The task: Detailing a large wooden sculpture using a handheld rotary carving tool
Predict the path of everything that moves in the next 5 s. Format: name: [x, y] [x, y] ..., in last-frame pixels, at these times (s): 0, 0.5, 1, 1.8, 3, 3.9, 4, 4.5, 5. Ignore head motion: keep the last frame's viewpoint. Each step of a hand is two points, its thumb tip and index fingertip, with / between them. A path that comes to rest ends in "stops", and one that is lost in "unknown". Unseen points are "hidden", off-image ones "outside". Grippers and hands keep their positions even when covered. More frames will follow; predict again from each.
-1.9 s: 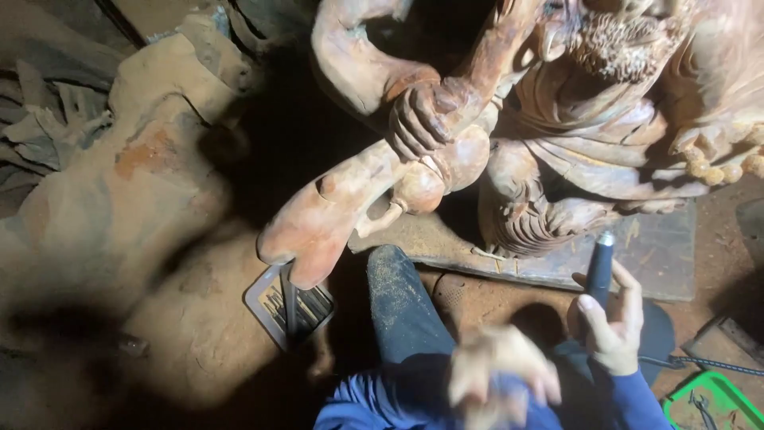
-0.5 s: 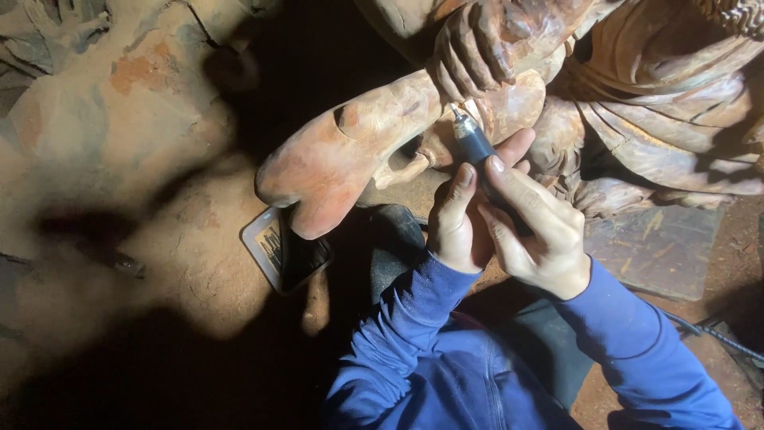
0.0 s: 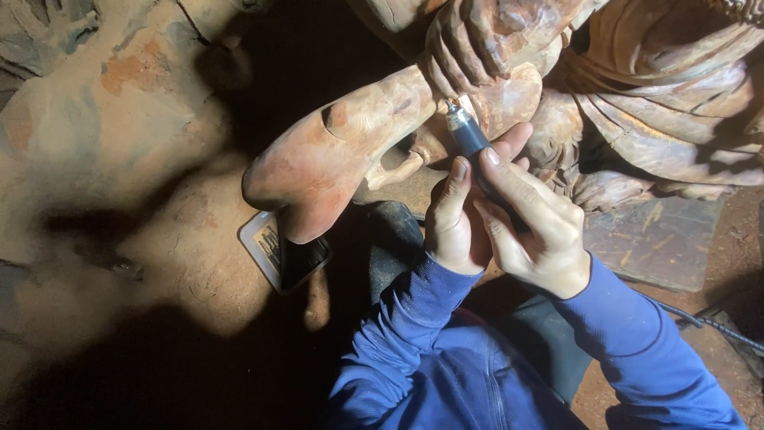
dark handheld rotary carving tool: [481, 160] [501, 168] [499, 150] [515, 154] [514, 147] [519, 145] [516, 146] stops
left hand: [461, 160]/[512, 130] [484, 165]/[515, 124] [476, 153]/[528, 114] [492, 160]/[529, 121] [491, 156]/[535, 124] [496, 150]/[532, 109] [494, 151]/[531, 109] [494, 152]/[535, 116] [490, 155]/[532, 108]
right hand: [481, 197]/[483, 159] [510, 209]/[509, 168] [513, 193]/[504, 152] [529, 189]/[521, 151] [532, 186]/[518, 147] [534, 187]/[525, 144] [532, 187]/[522, 145] stops

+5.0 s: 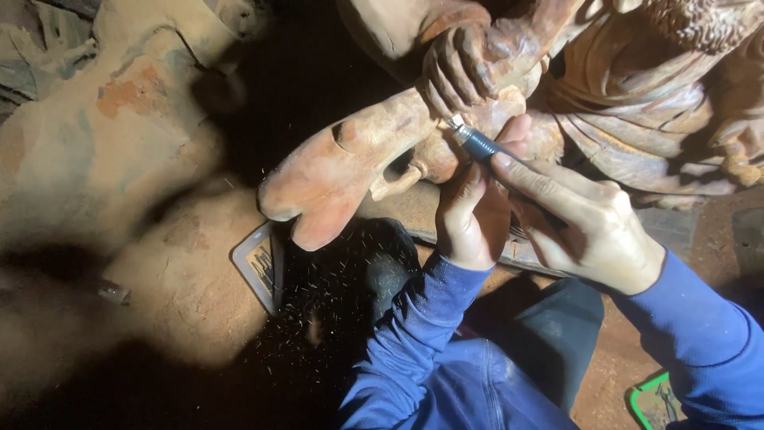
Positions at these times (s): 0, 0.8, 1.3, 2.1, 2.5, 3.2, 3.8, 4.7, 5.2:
dark handheld rotary carving tool: [499, 160] [498, 158] [497, 158] [514, 216] [495, 209] [480, 203] [477, 199] stops
left hand: [480, 170]/[515, 127] [479, 162]/[512, 123] [481, 162]/[516, 127] [495, 196]/[520, 172] [484, 186]/[507, 166] [500, 169]/[515, 180] [495, 168]/[512, 169] [490, 168]/[504, 164] [475, 173]/[494, 163]
right hand: [515, 201]/[504, 160] [518, 205]/[503, 158] [520, 206]/[505, 157] [507, 251]/[515, 187] [482, 245]/[497, 184] [457, 235]/[480, 173] [464, 234]/[488, 173] stops

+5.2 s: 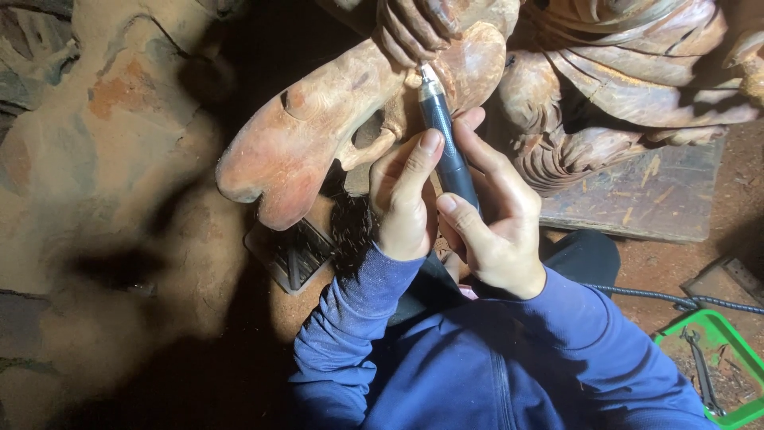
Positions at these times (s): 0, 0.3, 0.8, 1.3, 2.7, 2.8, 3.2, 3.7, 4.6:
dark handheld rotary carving tool: [446, 153] [446, 156] [448, 151] [446, 152] [446, 152] [446, 152] [471, 179] [568, 206] [554, 140]
left hand: [438, 128]/[461, 116] [437, 135]/[473, 115] [440, 131]/[474, 114] [437, 133]/[474, 116] [437, 133]/[471, 116] [436, 133]/[472, 116] [460, 159]/[489, 127] [513, 147]/[547, 128] [453, 98]/[482, 59]
right hand: [446, 196]/[467, 129] [443, 198]/[461, 131] [442, 195]/[466, 126] [440, 197]/[464, 129] [441, 197]/[463, 129] [441, 198]/[462, 129] [471, 223]/[484, 146] [545, 238]/[521, 179] [494, 136]/[474, 103]

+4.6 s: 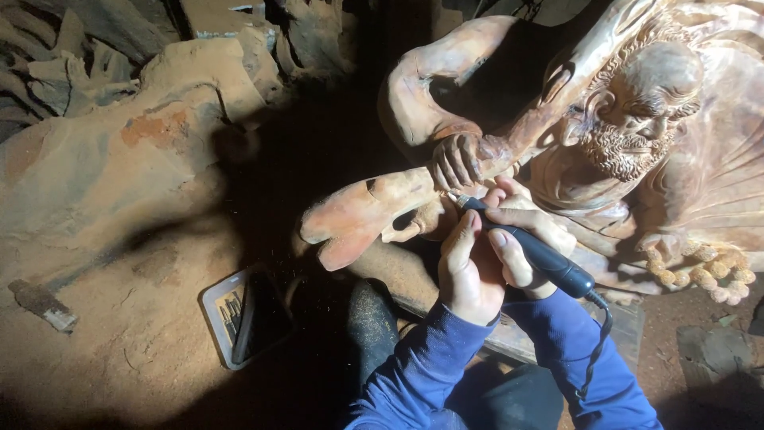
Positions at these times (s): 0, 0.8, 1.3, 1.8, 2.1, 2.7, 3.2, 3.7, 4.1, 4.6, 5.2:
left hand: [471, 207]/[492, 191] [463, 207]/[489, 191] [471, 202]/[500, 188] [475, 199]/[500, 184] [479, 200]/[499, 178] [471, 198]/[498, 178] [477, 202]/[498, 176] [465, 193]/[499, 177] [475, 191]/[501, 178] [465, 198]/[495, 179] [470, 198]/[493, 178]

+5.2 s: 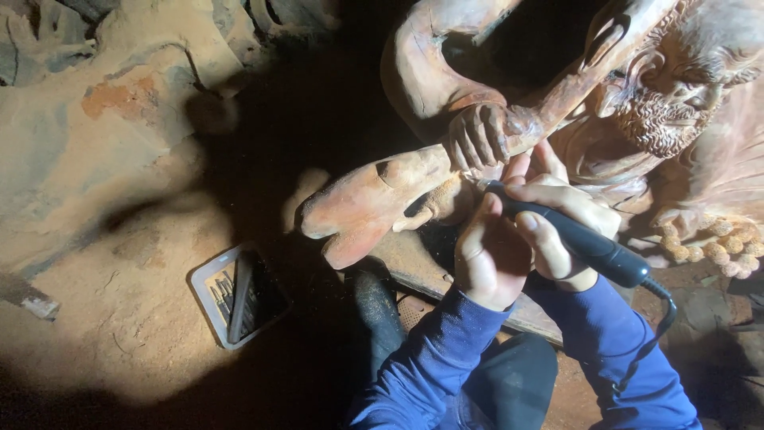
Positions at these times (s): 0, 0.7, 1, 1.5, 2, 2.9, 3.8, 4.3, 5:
dark handheld rotary carving tool: [571, 233] [573, 227] [558, 239] [555, 261] [549, 206] [545, 200] [543, 202] stops
left hand: [496, 179]/[523, 155] [495, 181]/[516, 146] [518, 196]/[529, 168] [555, 229]/[574, 231] [524, 201]/[539, 182] [516, 197]/[529, 179] stops
right hand: [530, 216]/[513, 188] [527, 215]/[511, 190] [564, 277]/[563, 208] [567, 289]/[542, 259] [554, 236]/[550, 208] [556, 228]/[548, 200] [554, 227]/[547, 202] [557, 225]/[549, 201] [554, 228]/[543, 205]

